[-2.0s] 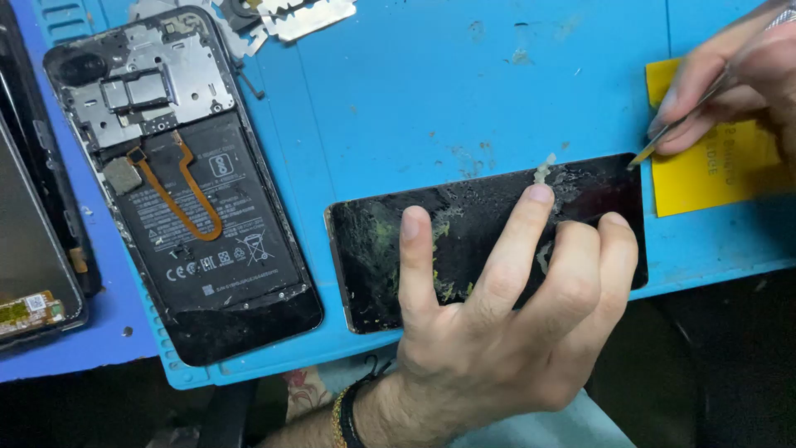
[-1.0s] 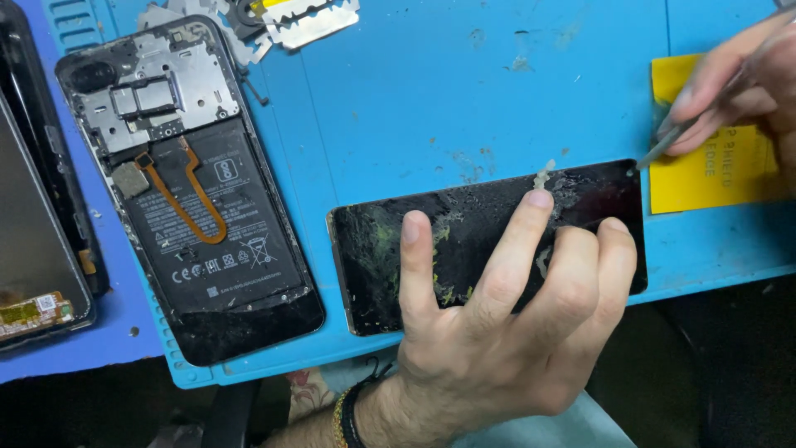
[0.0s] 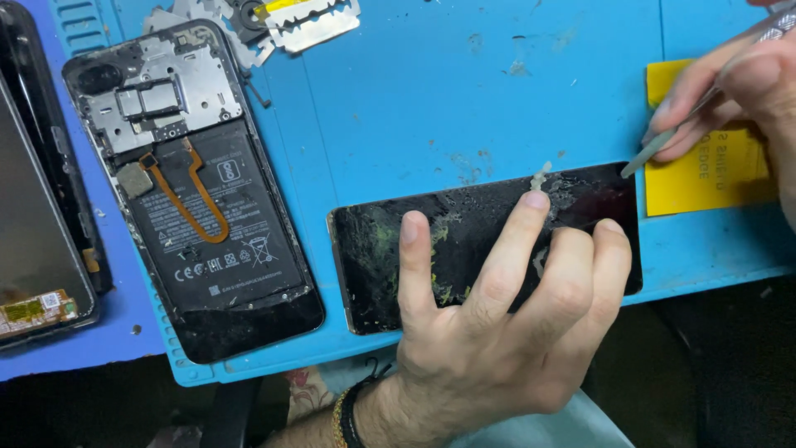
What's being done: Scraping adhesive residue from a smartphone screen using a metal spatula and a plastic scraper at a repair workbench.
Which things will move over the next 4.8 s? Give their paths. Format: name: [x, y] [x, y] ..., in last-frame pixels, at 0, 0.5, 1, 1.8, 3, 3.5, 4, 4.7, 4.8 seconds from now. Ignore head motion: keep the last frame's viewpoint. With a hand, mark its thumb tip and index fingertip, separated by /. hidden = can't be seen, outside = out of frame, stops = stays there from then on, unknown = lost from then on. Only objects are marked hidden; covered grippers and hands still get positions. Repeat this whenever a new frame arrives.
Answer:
right hand: [730, 71]/[661, 110] [726, 65]/[661, 104] [728, 72]/[664, 108] [747, 63]/[680, 74] [752, 48]/[723, 4] [736, 54]/[675, 77] [734, 49]/[686, 108] [738, 57]/[681, 91] [732, 48]/[681, 92]

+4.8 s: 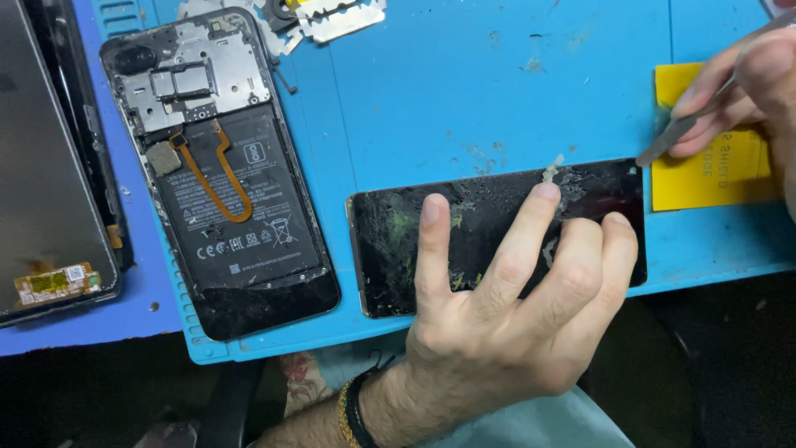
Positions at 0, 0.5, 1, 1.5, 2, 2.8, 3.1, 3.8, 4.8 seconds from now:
right hand: [735, 56]/[684, 99] [740, 68]/[684, 98] [740, 67]/[689, 90] [731, 64]/[683, 102] [732, 69]/[675, 110] [742, 59]/[683, 102] [736, 69]/[681, 115] [737, 67]/[683, 105] [735, 70]/[672, 110]

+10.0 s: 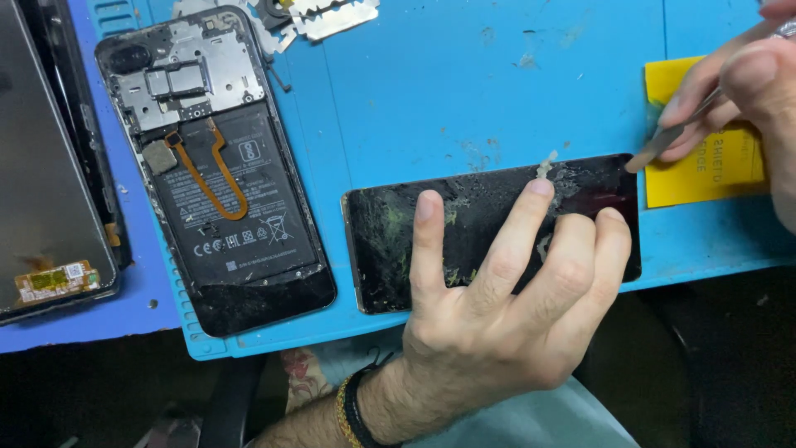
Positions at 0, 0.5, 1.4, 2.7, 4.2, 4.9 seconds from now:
right hand: [741, 59]/[679, 89] [723, 117]/[679, 142] [739, 74]/[676, 118] [737, 57]/[679, 107] [730, 62]/[680, 109] [733, 55]/[684, 96]

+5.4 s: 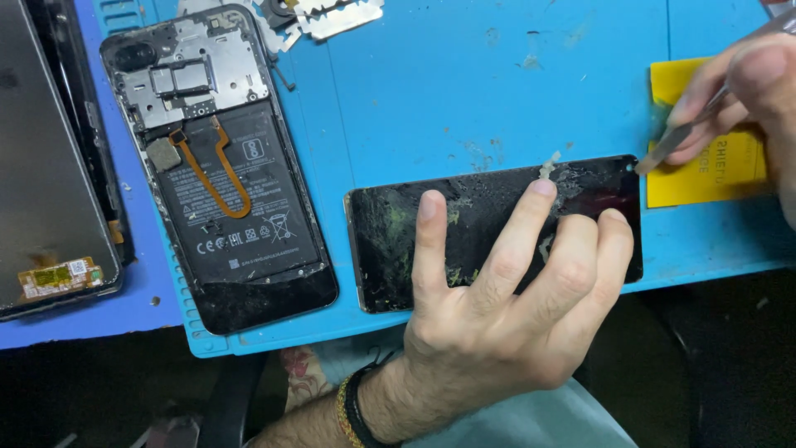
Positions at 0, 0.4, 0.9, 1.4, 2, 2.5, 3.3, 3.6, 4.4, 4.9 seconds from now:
metal spatula: [719, 95] [717, 97] [719, 93] [720, 88] [719, 94] [718, 94] [710, 94] [711, 92] [739, 89] [758, 57]
left hand: [611, 235]/[615, 218] [610, 240]/[613, 215] [609, 240]/[614, 219] [612, 238]/[611, 218] [609, 245]/[612, 219] [610, 244]/[614, 219] [611, 244]/[613, 218] [609, 242]/[614, 220] [615, 243]/[617, 222] [625, 276]/[627, 230]
right hand: [743, 51]/[690, 99] [741, 62]/[681, 113] [728, 84]/[681, 136] [736, 56]/[676, 115] [743, 84]/[679, 138] [746, 70]/[682, 136] [735, 57]/[679, 101] [735, 56]/[676, 112] [746, 73]/[704, 88] outside/[719, 48]

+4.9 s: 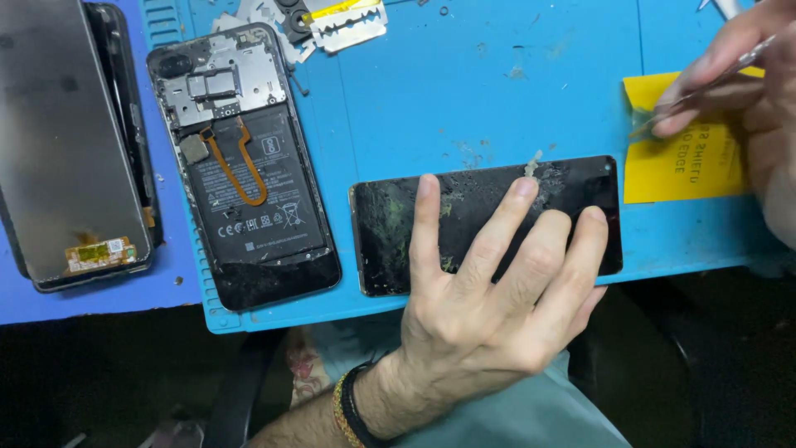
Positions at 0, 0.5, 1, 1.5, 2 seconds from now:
metal spatula: [728, 71] outside outside outside outside
left hand: [597, 261]/[598, 220] [647, 286]/[596, 236] [646, 218]/[626, 221] [710, 185]/[666, 195] [710, 190]/[658, 198]
right hand: [784, 37]/[696, 64] outside/[775, 3] [792, 75]/[779, 28] outside outside

